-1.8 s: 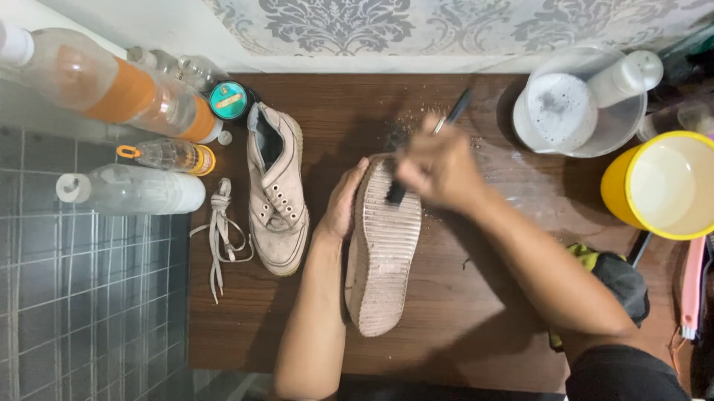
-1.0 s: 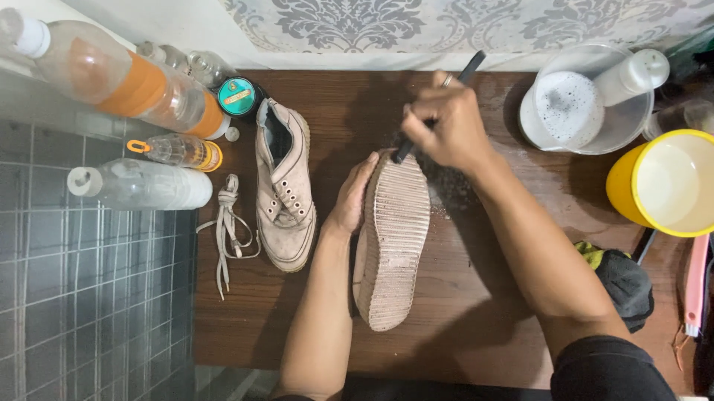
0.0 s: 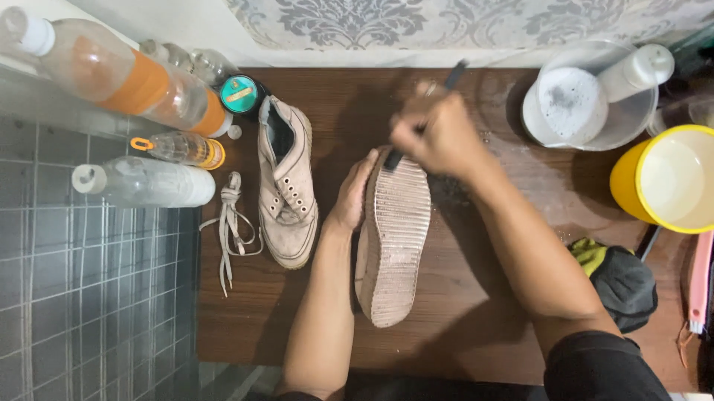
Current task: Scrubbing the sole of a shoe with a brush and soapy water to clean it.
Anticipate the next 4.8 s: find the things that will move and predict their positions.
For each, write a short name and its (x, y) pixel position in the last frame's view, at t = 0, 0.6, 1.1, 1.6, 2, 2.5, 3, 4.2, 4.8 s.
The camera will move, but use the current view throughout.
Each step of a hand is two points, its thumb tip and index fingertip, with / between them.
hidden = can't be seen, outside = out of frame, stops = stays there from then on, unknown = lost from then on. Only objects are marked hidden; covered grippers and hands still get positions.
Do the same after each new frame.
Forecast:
beige sneaker with ribbed sole: (395, 237) (402, 234) (404, 236) (407, 231) (409, 227) (404, 225) (405, 225) (402, 227) (402, 236)
long black brush: (425, 115) (446, 123) (429, 142) (468, 153) (455, 159) (446, 159) (445, 160) (444, 191) (434, 147)
left hand: (379, 153)/(404, 146) (364, 158)/(395, 146) (362, 156)/(395, 145) (360, 158)/(394, 145) (359, 154)/(395, 142) (354, 154)/(388, 142) (355, 154)/(388, 141) (354, 156)/(386, 142) (361, 157)/(396, 145)
right hand: (387, 125)/(414, 145) (420, 119)/(423, 131) (395, 135)/(400, 152) (446, 146)/(445, 167) (424, 152)/(426, 169) (415, 149)/(416, 165) (412, 154)/(414, 172) (410, 181)/(407, 196) (398, 146)/(400, 161)

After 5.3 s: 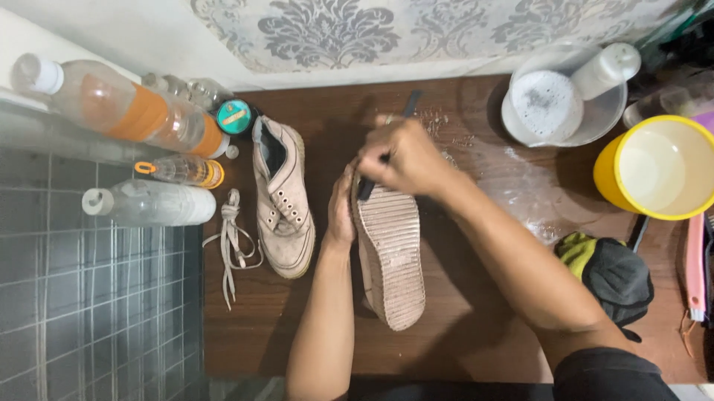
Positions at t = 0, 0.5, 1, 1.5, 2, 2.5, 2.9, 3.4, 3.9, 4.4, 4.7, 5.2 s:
beige sneaker with ribbed sole: (390, 245) (387, 243) (384, 242) (351, 251) (377, 251) (399, 255) (396, 257) (374, 250) (389, 254) (368, 252) (359, 266) (374, 255)
long black brush: (389, 146) (422, 163) (583, 90) (578, 118) stops
green and dark gray cloth: (609, 277) (609, 277) (609, 277) (609, 277) (533, 277) (386, 245) (402, 212) (415, 213) (350, 231) (443, 287) (441, 222) (390, 236)
left hand: (354, 165)/(373, 153) (350, 166)/(385, 156) (346, 166)/(384, 159) (315, 170)/(357, 165) (340, 168)/(387, 167) (376, 168)/(406, 156) (363, 179)/(395, 167) (321, 174)/(370, 162) (347, 168)/(382, 154) (329, 171)/(375, 166) (325, 180)/(353, 184) (330, 176)/(377, 161)
right hand: (351, 158)/(376, 174) (380, 181)/(406, 194) (563, 79)/(578, 88) (580, 253)/(615, 232) (549, 250)/(554, 237) (391, 219)/(385, 178) (402, 175)/(401, 151) (411, 193)/(408, 170) (363, 230)/(360, 188) (475, 265)/(459, 252) (484, 195)/(459, 172) (401, 217)/(396, 189)

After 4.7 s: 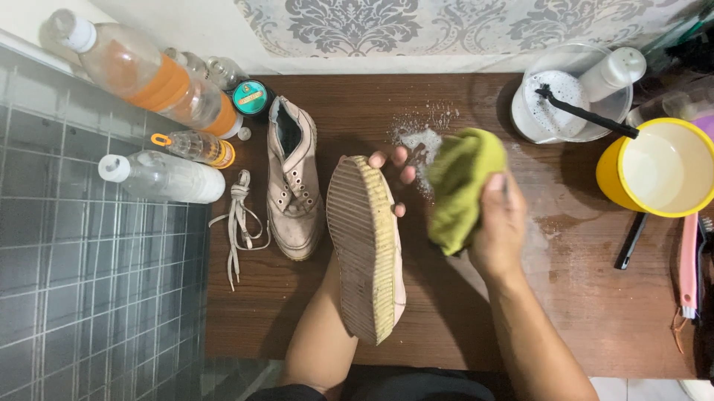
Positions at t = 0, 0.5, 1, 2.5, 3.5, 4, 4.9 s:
beige sneaker with ribbed sole: (366, 247) (383, 235) (404, 230) (384, 197) (384, 206) (396, 210) (385, 214)
green and dark gray cloth: (464, 189) (417, 199) (434, 182) (343, 305) (431, 230) (455, 155) (483, 173)
left hand: (337, 161)/(366, 165) (344, 156)/(392, 143) (364, 155)/(400, 144) (325, 134)/(360, 122) (330, 144)/(369, 127) (349, 153)/(386, 131) (329, 149)/(372, 130)
right hand: (496, 179)/(471, 158) (413, 197)/(409, 171) (438, 193)/(431, 157) (359, 325)/(334, 283) (439, 246)/(429, 213) (466, 178)/(456, 141) (470, 182)/(471, 149)

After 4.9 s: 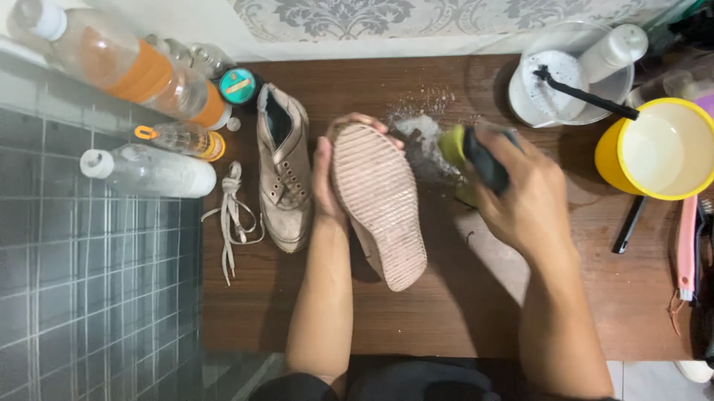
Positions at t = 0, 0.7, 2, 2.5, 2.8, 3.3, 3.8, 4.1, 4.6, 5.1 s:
beige sneaker with ribbed sole: (379, 205) (396, 197) (386, 214) (394, 205) (409, 187) (400, 159) (389, 180) (389, 189) (372, 203) (363, 206)
long black brush: (586, 96) (576, 92) (512, 158) (471, 178) (472, 181) (444, 147) (457, 106) (453, 110) (427, 119) (402, 117)
green and dark gray cloth: (480, 160) (570, 229) stops
left hand: (320, 138)/(365, 117) (347, 120)/(377, 107) (415, 268)/(351, 254) (381, 260)/(361, 245) (386, 252)/(397, 229) (393, 225)/(361, 171) (405, 239)/(357, 192) (405, 245)/(357, 202) (391, 259)/(332, 206) (385, 267)/(318, 213)
right hand: (467, 170)/(467, 136) (589, 96)/(591, 72) (524, 160)/(507, 151) (476, 173)/(463, 176) (474, 174)/(465, 180) (409, 166)/(423, 157) (423, 121)/(437, 119) (427, 121)/(438, 123) (407, 130)/(410, 134) (376, 136)/(389, 138)

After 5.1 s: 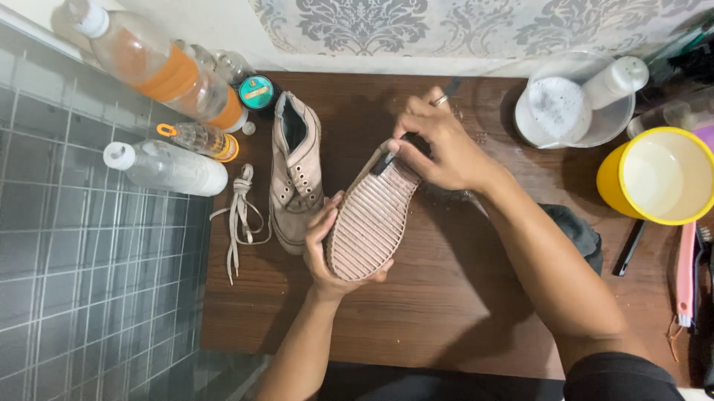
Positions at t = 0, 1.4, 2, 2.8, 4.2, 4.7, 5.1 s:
beige sneaker with ribbed sole: (374, 212) (401, 171) (393, 181) (394, 168) (397, 167) stops
long black brush: (415, 128) (415, 145) (415, 123) (399, 159) (406, 160) (420, 173) (450, 152)
left hand: (392, 272)/(330, 216) (413, 240)/(362, 176) (413, 228)/(360, 173) stops
right hand: (389, 145)/(401, 148) (385, 169)/(393, 165) (392, 149)/(396, 150) (369, 194)/(379, 186) (382, 204)/(391, 198) (394, 210)/(401, 206) (423, 166)/(433, 165)

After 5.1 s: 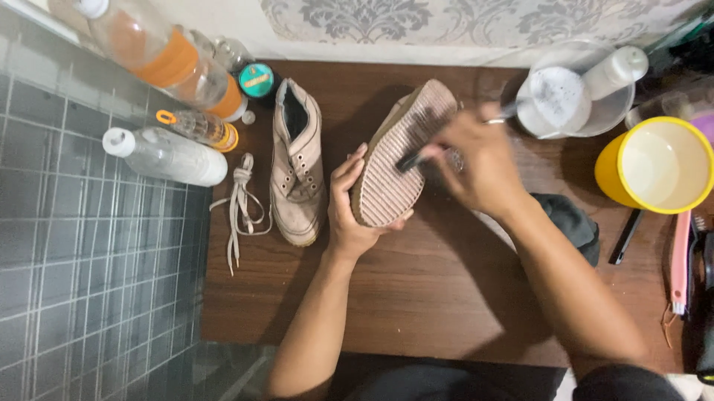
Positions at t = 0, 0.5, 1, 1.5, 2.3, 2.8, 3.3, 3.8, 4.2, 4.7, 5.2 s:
beige sneaker with ribbed sole: (402, 154) (420, 158) (438, 157) (439, 159) (439, 160) (429, 159) (408, 158) (392, 164) (402, 225) (415, 222) (418, 225)
long black brush: (452, 139) (615, 257) (624, 268) stops
small black brush: hidden outside outside outside outside (675, 135) (555, 73) (654, 31) (487, 145) (463, 138) (456, 156)
left hand: (410, 217)/(361, 162) (422, 222)/(375, 170) (438, 223)/(396, 174) (442, 223)/(399, 177) (442, 225)/(401, 179) (435, 226)/(389, 179) (420, 224)/(364, 173) (386, 217)/(336, 156) (341, 216)/(367, 164) (385, 207)/(401, 155) (380, 198)/(401, 155)
right hand: (425, 153)/(435, 153) (610, 255)/(607, 251) (710, 270)/(709, 266) outside outside (698, 150)/(690, 129) (576, 79)/(569, 73) (666, 45)/(665, 36) (515, 163)/(486, 143) (429, 136)/(451, 157) (427, 151)/(445, 175)

